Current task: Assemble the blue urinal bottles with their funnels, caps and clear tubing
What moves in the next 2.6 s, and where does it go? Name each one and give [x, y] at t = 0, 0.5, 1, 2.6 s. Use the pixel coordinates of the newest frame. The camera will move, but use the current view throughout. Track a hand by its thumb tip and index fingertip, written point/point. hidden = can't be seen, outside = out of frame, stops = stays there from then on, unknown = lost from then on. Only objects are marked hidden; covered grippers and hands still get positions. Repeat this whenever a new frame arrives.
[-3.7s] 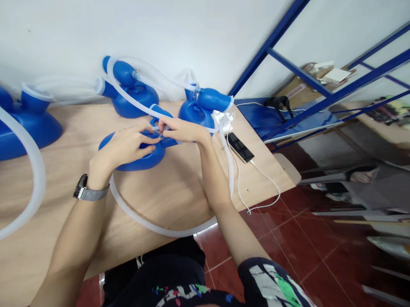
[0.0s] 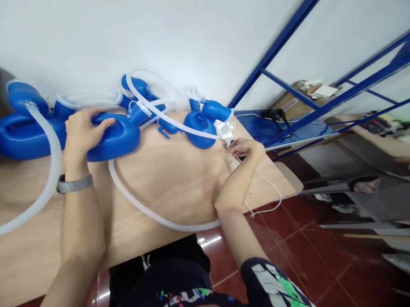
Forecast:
blue urinal bottle: [112, 138] [116, 136] [112, 135] [121, 138]
blue funnel with clip: [168, 126] [168, 126] [168, 126] [188, 131]
clear tubing: [179, 227] [182, 232] [183, 228] [198, 223]
left hand: [113, 118]/[105, 111] [114, 124]/[109, 115] [107, 117]/[97, 111] [138, 123]/[133, 127]
right hand: [224, 153]/[228, 148] [218, 156]/[223, 149] [238, 130]/[239, 132] [202, 118]/[189, 114]

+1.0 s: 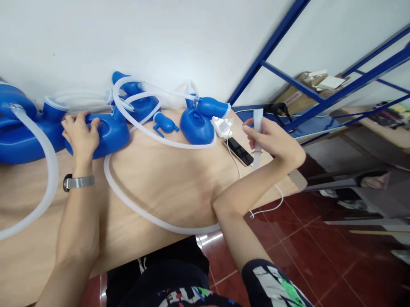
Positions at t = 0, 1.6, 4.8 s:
blue funnel with clip: [165, 124] [180, 131] [119, 123]
clear tubing: [179, 230] [189, 230] [187, 229]
left hand: [98, 118]/[89, 113] [128, 124]/[125, 128] [109, 108]/[104, 95]
right hand: [235, 128]/[237, 130] [191, 117]/[180, 112] [171, 132]/[169, 130]

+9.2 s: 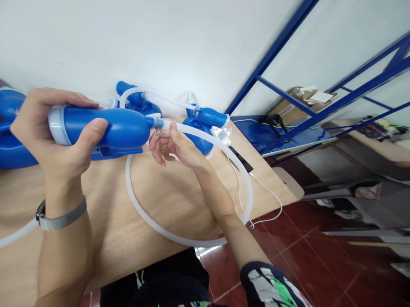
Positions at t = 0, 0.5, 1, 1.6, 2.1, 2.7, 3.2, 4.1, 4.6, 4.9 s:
blue urinal bottle: [106, 153] [106, 153] [106, 153] [106, 153] [108, 140] [122, 147] [158, 143] [173, 136] [164, 147] [145, 156]
blue funnel with clip: hidden [97, 117] [79, 115] [86, 119] [102, 116] [117, 116] [136, 128] [128, 157] [125, 131] [129, 132]
clear tubing: [192, 243] [195, 245] [189, 244] [176, 244] [176, 244] [176, 244] [186, 259] [202, 256] [203, 263] [206, 262]
clear tubing: [136, 138] [136, 138] [136, 138] [136, 138] [136, 138] [136, 138] [169, 139] [179, 168] [182, 174] [180, 165]
right hand: [163, 113]/[154, 150] [185, 119]/[176, 128] [136, 144]/[137, 149] [135, 139]/[143, 129] [138, 120]/[144, 121] [145, 140]/[147, 127] [188, 137]/[190, 119] [190, 126]/[197, 118] [192, 144]/[190, 131] [184, 149]/[180, 137]

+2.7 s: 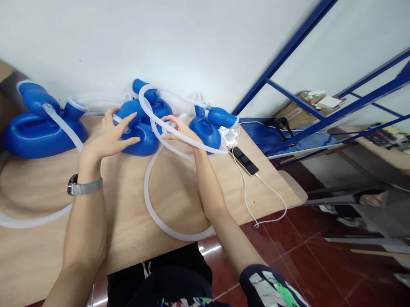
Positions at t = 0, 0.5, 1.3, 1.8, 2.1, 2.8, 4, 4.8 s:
blue urinal bottle: [141, 139] [173, 138] [187, 133] [179, 141] [160, 148] [150, 155] [156, 142] [180, 121]
blue funnel with clip: [130, 112] [147, 124] [138, 152] [141, 126] [144, 127] [152, 131] [176, 125] [190, 104]
clear tubing: [186, 237] [195, 250] [211, 248] [216, 252] [216, 255] [254, 230] [273, 254] [278, 230]
clear tubing: [163, 125] [182, 135] [188, 164] [192, 169] [190, 160] [188, 160] [188, 166] [188, 149]
left hand: [139, 139]/[133, 116] [104, 133]/[85, 113] [131, 162]/[132, 144] [140, 132]/[131, 113] unknown
right hand: [157, 136]/[158, 124] [197, 134]/[199, 118] [200, 124]/[207, 117] [201, 141]/[198, 130] [194, 146]/[189, 135] [181, 146]/[173, 134] [189, 131]/[187, 120] [160, 143]/[158, 133]

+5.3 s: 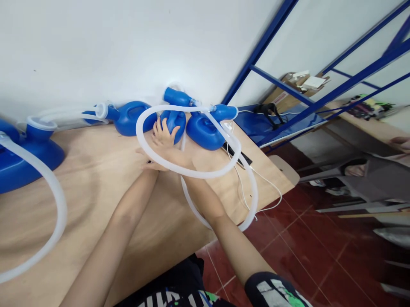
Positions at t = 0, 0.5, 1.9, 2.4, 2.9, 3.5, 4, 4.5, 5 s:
blue urinal bottle: [24, 162] [24, 162] hidden hidden [150, 188] [152, 171] [148, 168] [142, 184] [142, 184]
blue funnel with clip: [6, 136] [6, 136] hidden hidden [124, 174] [129, 160] [105, 157] [134, 186] [131, 170]
clear tubing: [42, 253] [42, 253] hidden hidden [140, 258] [137, 258] [152, 261] outside [169, 292]
translucent white funnel cap: hidden hidden hidden hidden [110, 191] [123, 175] [79, 164] [107, 194] [104, 170]

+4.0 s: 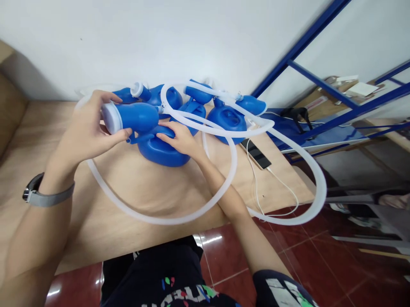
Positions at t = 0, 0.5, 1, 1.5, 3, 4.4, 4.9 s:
blue funnel with clip: [133, 118] [159, 142] [154, 136] [159, 124] [153, 153] [159, 144] [158, 144]
clear tubing: [160, 221] [177, 251] [172, 248] [175, 246] [174, 246] [159, 252] [152, 255]
translucent white funnel cap: [111, 119] [137, 140] [131, 129] [117, 123] [108, 150] hidden [87, 144]
left hand: [133, 130]/[118, 98] [153, 154]/[157, 126] [139, 118]/[141, 118] [117, 118]/[117, 117] [113, 143]/[109, 139] [79, 85]/[82, 94] [118, 112]/[110, 117]
right hand: [155, 134]/[154, 124] [153, 164]/[149, 122] [154, 144]/[146, 123] [159, 137]/[160, 109] [154, 161]/[142, 138] [160, 158]/[148, 136] [160, 158]/[147, 134]

